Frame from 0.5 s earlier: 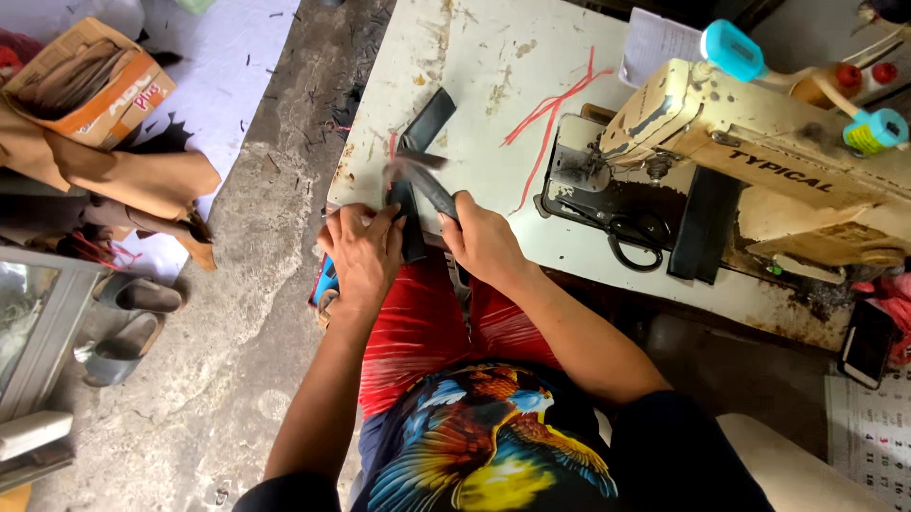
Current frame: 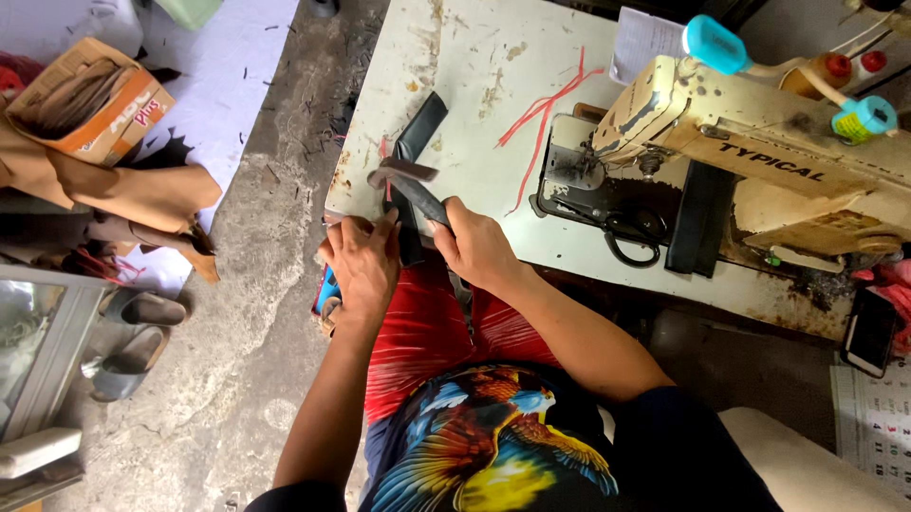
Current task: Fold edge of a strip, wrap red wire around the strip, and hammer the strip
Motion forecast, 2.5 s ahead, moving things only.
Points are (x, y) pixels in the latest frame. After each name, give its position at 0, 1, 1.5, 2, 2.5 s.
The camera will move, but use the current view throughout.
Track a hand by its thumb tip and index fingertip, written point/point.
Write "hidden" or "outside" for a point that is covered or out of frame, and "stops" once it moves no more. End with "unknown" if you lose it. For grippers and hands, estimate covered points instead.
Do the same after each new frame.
hammer with dark handle: (417, 193) (434, 93) (462, 123) stops
black leather strip tied with red wire: (404, 159) (364, 231) (413, 285) (424, 306) (424, 206)
left hand: (393, 227)/(395, 219) (349, 259)/(342, 273) (397, 289)/(399, 286) (429, 314)/(422, 295) (402, 201)/(410, 181)
right hand: (434, 226)/(445, 218) (444, 121)/(464, 97) (429, 282)/(419, 290) (428, 298)/(432, 306) (430, 220)/(428, 232)

